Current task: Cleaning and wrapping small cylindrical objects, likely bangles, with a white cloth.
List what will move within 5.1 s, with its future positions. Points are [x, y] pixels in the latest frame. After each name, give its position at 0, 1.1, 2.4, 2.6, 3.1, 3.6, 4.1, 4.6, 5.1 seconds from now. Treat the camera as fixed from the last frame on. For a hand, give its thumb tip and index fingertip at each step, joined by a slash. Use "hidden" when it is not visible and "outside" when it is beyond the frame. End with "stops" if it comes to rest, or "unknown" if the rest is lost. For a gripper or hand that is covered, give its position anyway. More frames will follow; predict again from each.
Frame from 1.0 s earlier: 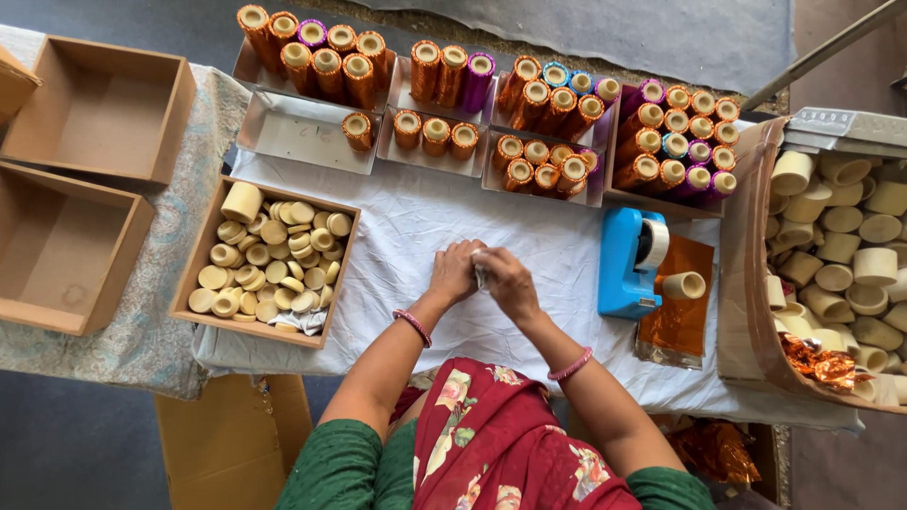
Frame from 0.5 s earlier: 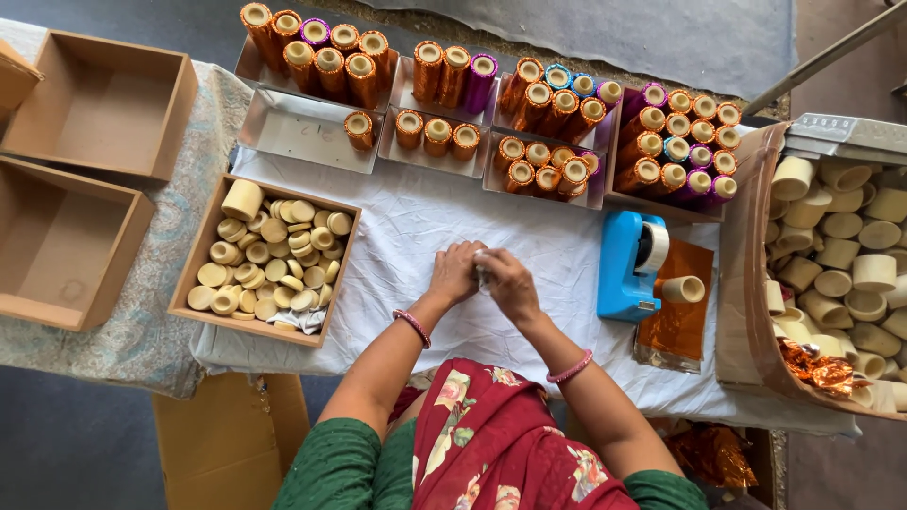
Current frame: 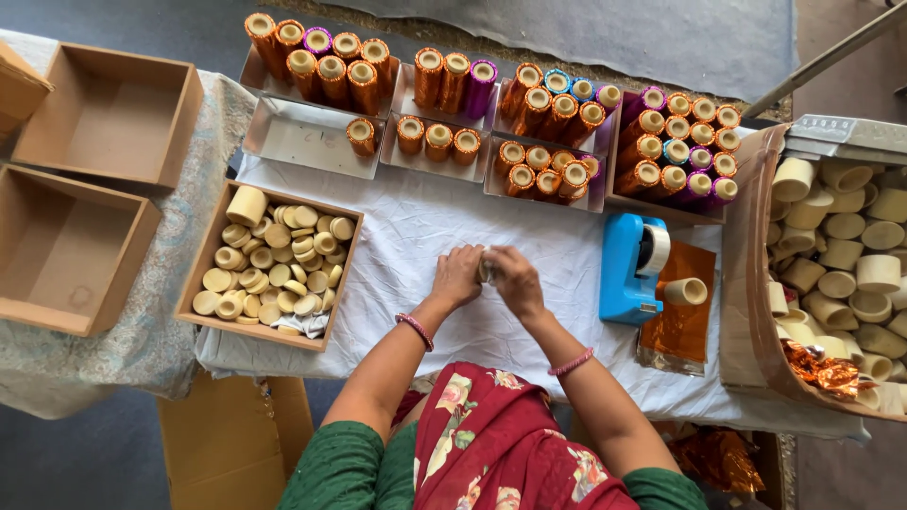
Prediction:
small white cloth: [486, 268] [493, 278] [488, 285] [483, 286] [504, 272] [485, 274] [498, 281] [501, 274] [502, 273]
left hand: [475, 279]/[482, 258] [476, 277]/[483, 257] [479, 279]/[482, 257] [476, 279]/[483, 258] [474, 280]/[480, 254] [469, 248]/[462, 251] [487, 254]/[472, 253] [482, 246]/[477, 259] [482, 242]/[478, 252]
right hand: [496, 267]/[484, 254] [497, 276]/[487, 263] [493, 282]/[484, 269] [491, 281]/[481, 267] [509, 264]/[503, 251] [493, 279]/[487, 259] [492, 273]/[484, 270] [495, 269]/[492, 255] [498, 267]/[494, 254]

